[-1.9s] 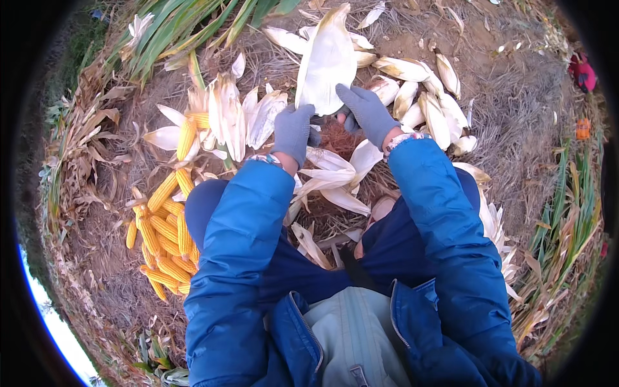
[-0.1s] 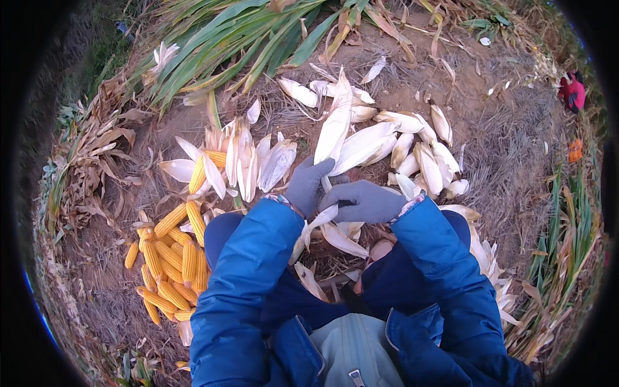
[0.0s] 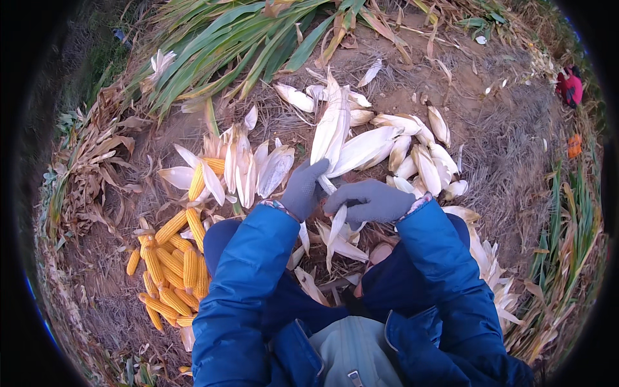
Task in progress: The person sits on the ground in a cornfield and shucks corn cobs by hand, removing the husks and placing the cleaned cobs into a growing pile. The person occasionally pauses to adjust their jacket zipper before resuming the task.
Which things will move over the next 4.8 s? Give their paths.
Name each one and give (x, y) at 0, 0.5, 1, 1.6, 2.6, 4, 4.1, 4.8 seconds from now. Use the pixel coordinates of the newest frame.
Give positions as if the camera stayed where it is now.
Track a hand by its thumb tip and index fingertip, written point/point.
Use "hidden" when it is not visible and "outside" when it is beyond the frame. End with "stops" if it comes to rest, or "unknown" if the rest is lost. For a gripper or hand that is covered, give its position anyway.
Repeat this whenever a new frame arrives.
bunch of pale corn husks: (340, 143) (339, 136) (329, 136) (330, 143) (494, 196) hidden hidden hidden
broad pale husk leaf: hidden hidden hidden hidden (425, 196) (380, 176) (383, 177) (503, 254)
left hand: (326, 161)/(336, 160) (320, 156)/(334, 153) (323, 150)/(334, 146) (320, 160)/(328, 154) (336, 181)/(331, 188) (356, 190)/(343, 174) (358, 185)/(341, 169) (353, 183)/(350, 172)
right hand: (345, 209)/(337, 206) (419, 131)/(410, 126) (362, 152)/(372, 146) (383, 134)/(375, 143) (505, 213)/(510, 206) (407, 174)/(407, 180) (411, 174)/(410, 179) (515, 268)/(521, 266)

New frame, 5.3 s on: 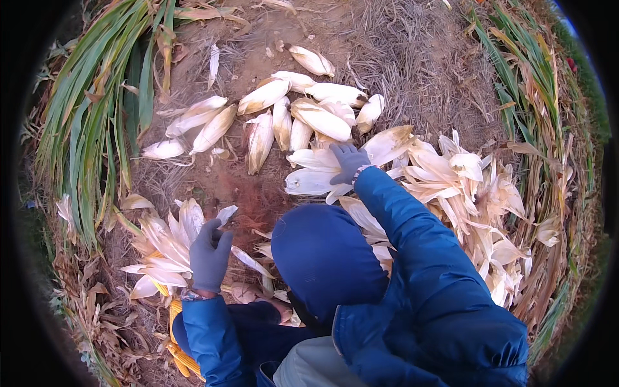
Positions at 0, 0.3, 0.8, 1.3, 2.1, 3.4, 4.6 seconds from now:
long cream and tan husk: (368, 152) (402, 154) (417, 149) hidden hidden hidden hidden
ear of corn: (321, 119) (321, 119) (321, 119) (318, 117) (220, 195) (197, 205) (181, 208)
rounded white husk piece: hidden hidden hidden hidden hidden (198, 219) (157, 281)
left hand: (228, 234)/(220, 224) (233, 240)/(223, 228) (244, 242)/(234, 226) (245, 239)/(235, 223) (192, 210)/(191, 198) (165, 229)/(174, 208) (162, 220)/(181, 205)
right hand: (337, 174)/(335, 149) (380, 184)/(375, 180) (415, 155)/(423, 149) (322, 141)/(334, 117) (242, 200)/(239, 171) (229, 83)/(228, 95) (186, 196)/(177, 187)

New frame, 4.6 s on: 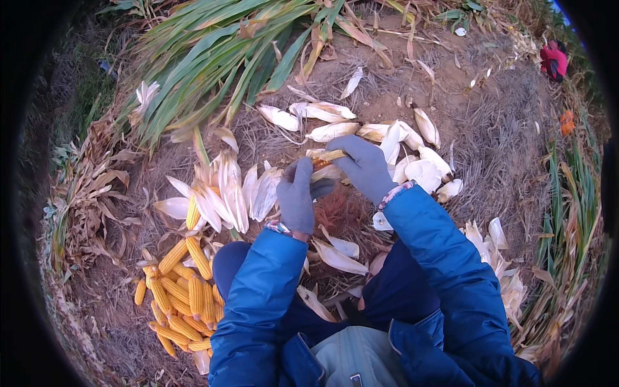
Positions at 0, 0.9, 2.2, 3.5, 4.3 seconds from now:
ear of corn: (327, 163) (345, 171) (356, 194) (335, 176) (328, 193)
bundle of pointed husk leaves: hidden hidden (374, 137) (366, 107) (371, 141)
left hand: (305, 159)/(315, 162) (328, 170)/(341, 180) (359, 195)/(355, 183) (324, 184)/(324, 172) (339, 202)/(322, 175)
right hand: (335, 157)/(332, 147) (375, 127)/(366, 120) (388, 110)/(387, 117) (417, 110)/(416, 111) (341, 181)/(330, 173)

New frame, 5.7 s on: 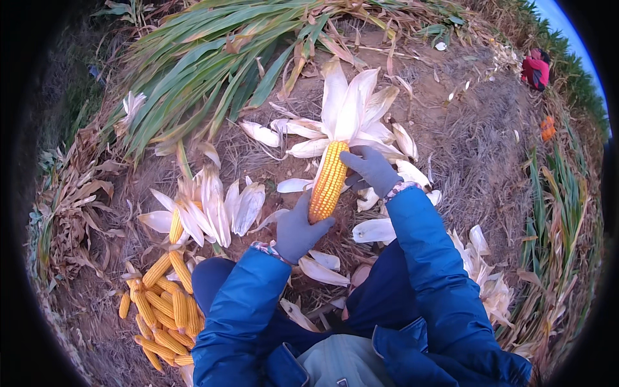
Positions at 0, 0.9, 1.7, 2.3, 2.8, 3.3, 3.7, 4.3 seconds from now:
ear of corn: (329, 181) (373, 164) (366, 190) (366, 185) (354, 200) (342, 201) (315, 203) (318, 202)
clump of brown corn silk: hidden hidden (300, 201) (274, 179) (291, 180) (308, 181) hidden hidden
bundle of pointed husk leaves: (350, 104) (410, 107) (354, 126) (360, 117) (349, 139) (340, 139) (321, 143) (327, 133)
left hand: (330, 222)/(313, 191) (331, 255)/(320, 228) (297, 190)/(301, 186) (253, 173)/(267, 170) (272, 179)/(278, 182) (345, 200)/(342, 193) (325, 199)/(321, 197) (320, 197)/(328, 197)
right hand: (344, 151)/(346, 159) (405, 129)/(397, 121) (361, 148)/(354, 138) (370, 136)/(353, 146) (348, 153)/(346, 158) (346, 152)/(335, 155) (334, 172)/(338, 162) (335, 162)/(343, 137)

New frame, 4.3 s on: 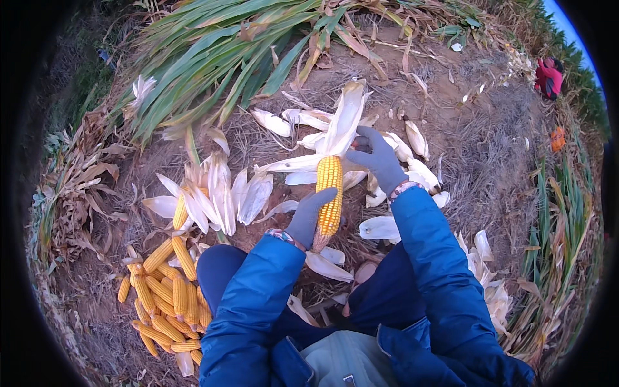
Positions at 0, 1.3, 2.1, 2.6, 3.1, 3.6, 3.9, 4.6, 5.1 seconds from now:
ear of corn: (329, 195) (338, 216) (338, 217) (337, 221) (327, 197) (326, 196) (327, 199) (335, 209) (334, 222)
bundle of pointed husk leaves: (342, 126) (368, 118) (341, 125) (356, 129) (320, 146) (318, 144) (317, 147) (335, 128) (322, 139)
left hand: (331, 190)/(338, 191) (345, 214)/(357, 208) (352, 208)/(355, 208) (356, 218)/(351, 200) (337, 207)/(314, 190) (340, 209)/(315, 193) (336, 211)/(314, 190) (350, 201)/(348, 191) (350, 214)/(352, 196)
right hand: (348, 155)/(357, 131) (357, 127)/(346, 130) (345, 138)/(339, 139) (345, 165)/(344, 156) (326, 172)/(341, 154) (322, 175)/(323, 157) (317, 177)/(332, 151) (339, 154)/(346, 142) (325, 167)/(327, 156)

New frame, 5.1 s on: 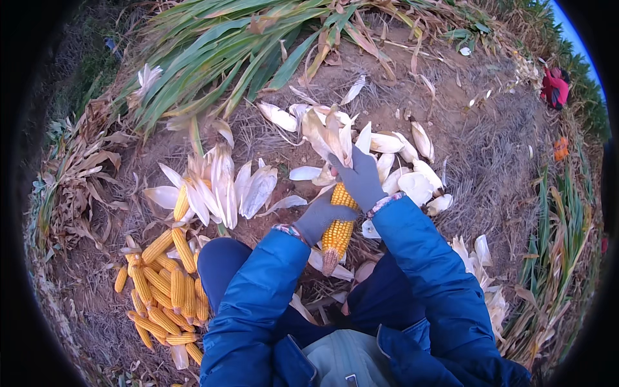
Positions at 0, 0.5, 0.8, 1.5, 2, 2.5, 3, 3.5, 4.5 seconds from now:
ear of corn: (339, 220) (332, 209) (336, 201) (342, 204) (344, 200) (324, 204) (287, 187) (131, 227) hidden
bundle of pointed husk leaves: (330, 135) (408, 107) (329, 133) (356, 122) (364, 115) (419, 103) (469, 306) hidden hidden
rounded white husk piece: (415, 188) (415, 188) (415, 188) (415, 188) (415, 188) (415, 188) (415, 188) (415, 188) (445, 179)
left hand: (356, 213)/(358, 195) (349, 202)/(335, 186) (351, 207)/(328, 180) (359, 212)/(339, 185) (362, 209)/(342, 195) (338, 198)/(337, 197) (282, 167)/(290, 168) (122, 221)/(122, 210) (215, 173)/(217, 167)
right hand: (333, 163)/(335, 153) (399, 121)/(400, 126) (338, 157)/(360, 135) (360, 140)/(358, 131) (361, 136)/(371, 121) (424, 117)/(420, 114) (493, 309)/(513, 298) (423, 239)/(424, 236) (441, 198)/(438, 200)

